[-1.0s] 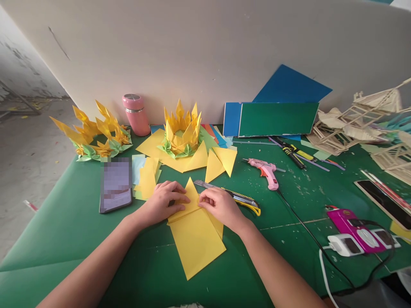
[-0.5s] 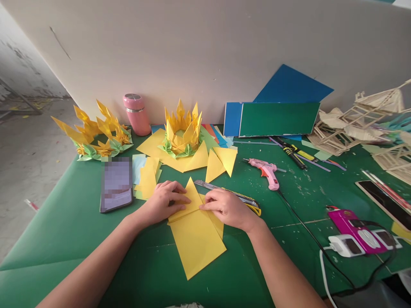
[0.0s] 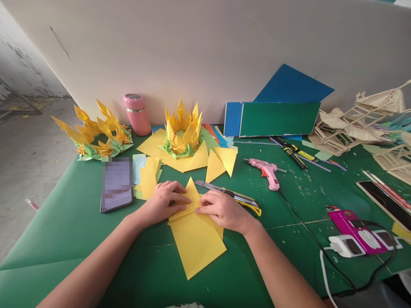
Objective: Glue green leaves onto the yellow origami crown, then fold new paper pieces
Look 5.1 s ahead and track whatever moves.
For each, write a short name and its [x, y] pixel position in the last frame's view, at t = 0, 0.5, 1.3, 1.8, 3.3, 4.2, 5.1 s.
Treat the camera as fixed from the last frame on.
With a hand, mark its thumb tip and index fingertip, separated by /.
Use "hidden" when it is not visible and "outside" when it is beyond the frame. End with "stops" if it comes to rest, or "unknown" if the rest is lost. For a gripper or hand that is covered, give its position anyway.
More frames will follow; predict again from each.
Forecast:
left hand: [184, 206]/[189, 204] [187, 205]/[188, 206] [183, 201]/[188, 206] [182, 197]/[192, 200] [180, 196]/[192, 198] [181, 201]/[193, 198] [181, 205]/[193, 198]
right hand: [202, 207]/[194, 212] [185, 217]/[177, 220] [181, 220]/[169, 223] [182, 221]/[170, 221] [191, 224]/[176, 223] [190, 226]/[174, 225] [204, 206]/[197, 214]

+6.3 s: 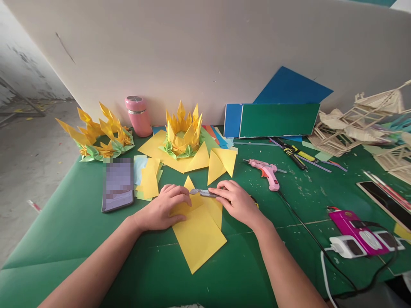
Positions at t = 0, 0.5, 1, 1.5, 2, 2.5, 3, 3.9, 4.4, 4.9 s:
yellow and black utility knife: [222, 196] [229, 198] [231, 200] [228, 204] [220, 207] [217, 210] [213, 211] [222, 192] [237, 201] [237, 201]
folded yellow paper triangle: [191, 188] [193, 197] [194, 198] [194, 197] [193, 196] [194, 197] [193, 196] [190, 192] [190, 200] [181, 202]
left hand: [184, 214]/[189, 208] [185, 203]/[193, 203] [184, 199]/[193, 200] [184, 199]/[193, 201] [184, 199]/[193, 201] [184, 199]/[192, 202] [185, 200]/[191, 203] [189, 220]/[194, 203] [177, 211]/[192, 201] [159, 180]/[167, 174]
right hand: [219, 194]/[206, 191] [214, 200]/[203, 196] [215, 203]/[207, 203] [211, 206]/[205, 207] [206, 209]/[201, 212] [203, 211]/[199, 214] [199, 213]/[193, 215] [221, 191]/[213, 190] [209, 195]/[192, 184] [192, 206]/[184, 195]

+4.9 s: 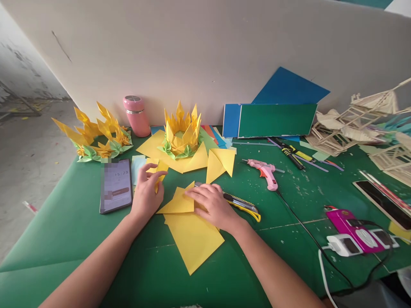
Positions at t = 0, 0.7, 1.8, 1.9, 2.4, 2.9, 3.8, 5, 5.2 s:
yellow paper sheet: [194, 240] [194, 238] [193, 234] [193, 234] [193, 231] [197, 203] [190, 209] [197, 208] [198, 208]
folded yellow paper triangle: [180, 203] [212, 174] [209, 154] stops
small yellow paper offcut: [161, 172] [152, 177] stops
left hand: [157, 180]/[166, 175] [192, 218]/[190, 192] [191, 215]/[189, 194] [191, 215]/[189, 193] [190, 210]/[189, 194] [181, 188]/[176, 178] [187, 190]/[177, 186] [195, 200]/[184, 190] [196, 202]/[184, 191]
right hand: [191, 207]/[183, 195] [221, 183]/[214, 177] [197, 211]/[195, 195] [193, 217]/[191, 194] [193, 211]/[182, 198] [208, 193]/[205, 179] [199, 207]/[189, 186] [197, 199]/[197, 199] [197, 200]/[196, 199]

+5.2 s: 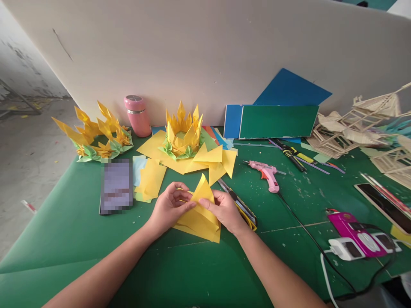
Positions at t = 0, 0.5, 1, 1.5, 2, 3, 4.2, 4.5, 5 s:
yellow paper sheet: [200, 210] [201, 210] [205, 215] [205, 217] [205, 218] [201, 225] [201, 219] [195, 208] [189, 191]
left hand: [198, 203]/[185, 192] [199, 204]/[187, 195] [198, 207]/[202, 205] [198, 209]/[204, 204] [199, 209]/[205, 203] [196, 211]/[209, 203] [196, 208]/[204, 192] [190, 198]/[192, 180] [177, 182]/[171, 164]
right hand: [198, 201]/[197, 200] [197, 203]/[199, 197] [206, 191]/[208, 199] [205, 193]/[210, 199] [204, 194]/[210, 200] [205, 193]/[208, 197] [200, 196]/[203, 202] [202, 197]/[211, 208] [210, 191]/[214, 202]

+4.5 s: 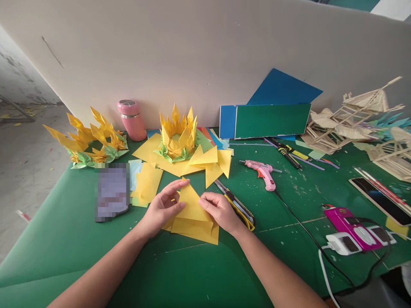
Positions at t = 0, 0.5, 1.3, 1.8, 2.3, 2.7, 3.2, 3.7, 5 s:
yellow paper sheet: [192, 211] [185, 194] [189, 206] [185, 211] [186, 212] [187, 208] stops
left hand: [186, 201]/[188, 183] [172, 186]/[167, 167] [171, 183]/[178, 180] [185, 198]/[185, 191] [185, 201]/[190, 204] [184, 201]/[186, 207] [168, 208]/[188, 203] [180, 209]/[185, 200] [181, 205]/[193, 208]
right hand: [198, 199]/[208, 210] [206, 194]/[210, 204] [203, 209]/[194, 214] [201, 213]/[191, 220] [198, 217]/[193, 221] [196, 213]/[197, 215] [197, 206]/[201, 211] [195, 205]/[200, 209] [195, 203]/[201, 208]

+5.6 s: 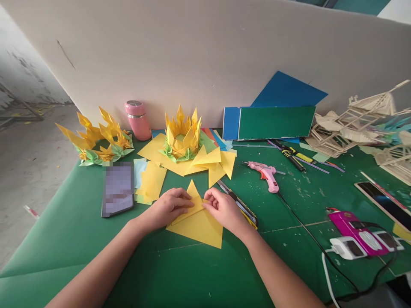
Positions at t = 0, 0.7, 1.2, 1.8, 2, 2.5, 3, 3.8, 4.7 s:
yellow and black utility knife: [240, 204] [240, 204] [240, 204] [240, 204] [237, 202] [224, 198] [230, 203] [226, 207] [216, 213]
left hand: [187, 207]/[195, 207] [186, 207]/[194, 206] [187, 206]/[193, 211] [190, 213]/[194, 209] [189, 215]/[193, 208] [189, 214]/[193, 216] [191, 214]/[194, 209] [187, 203]/[194, 205] [188, 203]/[189, 210]
right hand: [204, 203]/[205, 202] [206, 208]/[206, 210] [191, 212]/[190, 219] [201, 202]/[210, 208] [225, 194]/[232, 195] [226, 201]/[221, 199] [221, 204]/[210, 201] [215, 207]/[208, 209] [206, 214]/[202, 217]

